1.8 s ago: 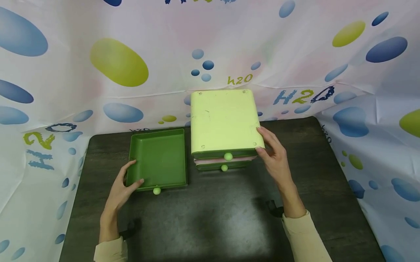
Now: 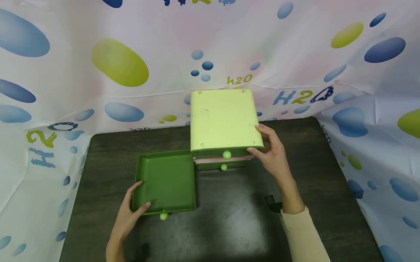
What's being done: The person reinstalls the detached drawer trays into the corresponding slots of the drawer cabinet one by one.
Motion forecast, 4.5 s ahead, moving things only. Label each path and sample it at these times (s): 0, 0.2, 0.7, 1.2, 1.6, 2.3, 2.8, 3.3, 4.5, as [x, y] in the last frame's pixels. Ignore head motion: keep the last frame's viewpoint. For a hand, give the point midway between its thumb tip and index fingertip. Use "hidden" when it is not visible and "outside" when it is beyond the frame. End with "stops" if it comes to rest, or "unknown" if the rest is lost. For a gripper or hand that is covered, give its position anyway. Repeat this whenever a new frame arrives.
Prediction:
dark green drawer tray with round knob: [165, 182] [166, 182] [164, 190] [166, 194] [166, 198] [174, 204] [183, 204] [196, 207] [208, 203]
left hand: [144, 190] [144, 191] [142, 200] [144, 204] [144, 210] [154, 216] [162, 216] [174, 220] [186, 217]

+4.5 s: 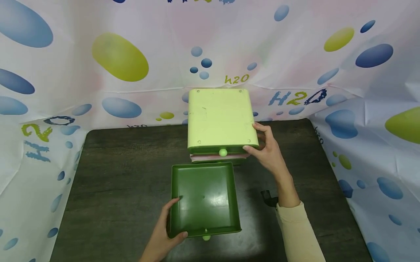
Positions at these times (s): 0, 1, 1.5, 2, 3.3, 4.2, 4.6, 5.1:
dark green drawer tray with round knob: [204, 199] [217, 195] [223, 189] [224, 186] [225, 178] [224, 173] [223, 171] [223, 170]
left hand: [182, 213] [195, 208] [200, 204] [201, 201] [201, 190] [198, 182] stops

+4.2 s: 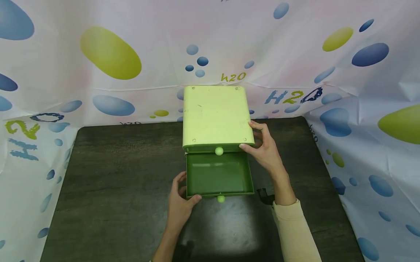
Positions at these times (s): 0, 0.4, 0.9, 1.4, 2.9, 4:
dark green drawer tray with round knob: [219, 172] [219, 171] [219, 169] [218, 165] [217, 159] [216, 156]
left hand: [194, 182] [194, 181] [193, 179] [191, 179] [194, 159] [195, 151]

